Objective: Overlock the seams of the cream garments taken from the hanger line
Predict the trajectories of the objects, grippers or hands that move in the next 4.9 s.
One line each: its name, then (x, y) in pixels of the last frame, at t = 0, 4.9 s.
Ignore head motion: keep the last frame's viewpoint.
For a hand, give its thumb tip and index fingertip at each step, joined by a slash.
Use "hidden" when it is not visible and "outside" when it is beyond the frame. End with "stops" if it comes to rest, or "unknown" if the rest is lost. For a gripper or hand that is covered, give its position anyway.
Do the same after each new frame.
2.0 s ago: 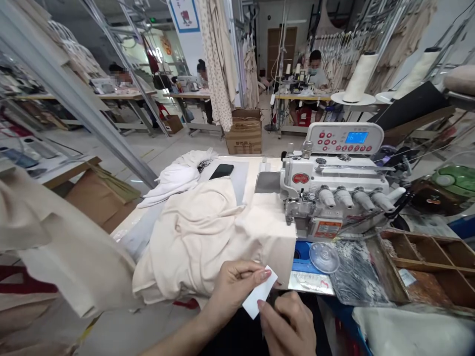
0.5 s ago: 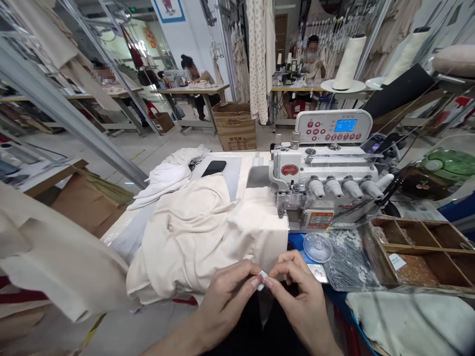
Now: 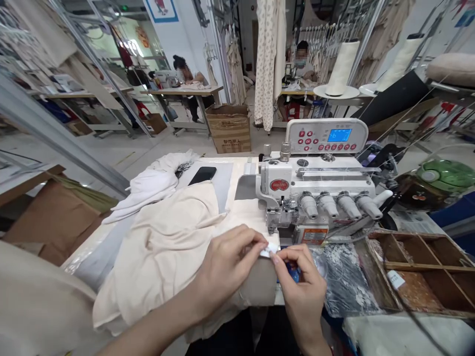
cream garment: (178, 255) (223, 239)
left hand: (261, 245)/(263, 252) (248, 176)/(242, 172)

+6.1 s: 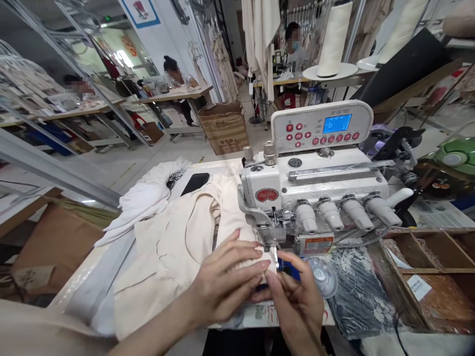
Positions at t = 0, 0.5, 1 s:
cream garment: (194, 240) (185, 237) (168, 229)
left hand: (250, 277)/(268, 266) (247, 267)/(264, 267) (244, 204)/(251, 212)
right hand: (268, 272)/(272, 258) (270, 280)/(263, 263) (268, 277)/(265, 259)

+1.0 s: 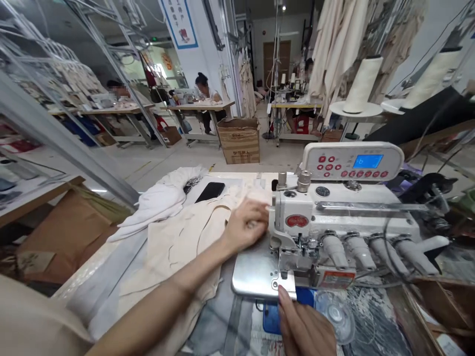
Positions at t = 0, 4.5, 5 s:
cream garment: hidden (152, 314) outside
left hand: (263, 226)/(269, 235) (125, 298)/(127, 291) (112, 334)/(112, 349)

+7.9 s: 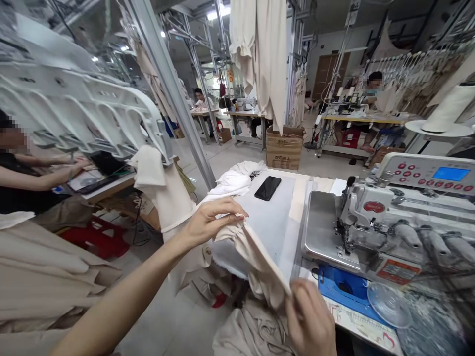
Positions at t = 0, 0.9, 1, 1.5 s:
cream garment: (256, 297) (255, 322) (256, 328) (246, 344)
left hand: (243, 215)/(248, 215) (263, 275)/(259, 266) (254, 271)/(254, 267) (241, 257)/(234, 263)
right hand: (285, 299)/(277, 299) (270, 275)/(286, 309) (269, 276)/(279, 307) (256, 291)/(246, 304)

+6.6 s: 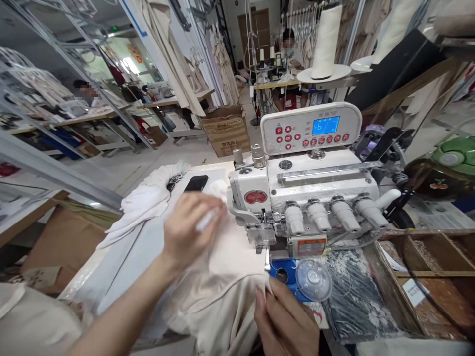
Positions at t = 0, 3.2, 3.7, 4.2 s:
cream garment: (221, 282) (212, 316) (202, 293) (194, 354)
left hand: (222, 211)/(226, 209) (237, 256)/(236, 259) outside outside

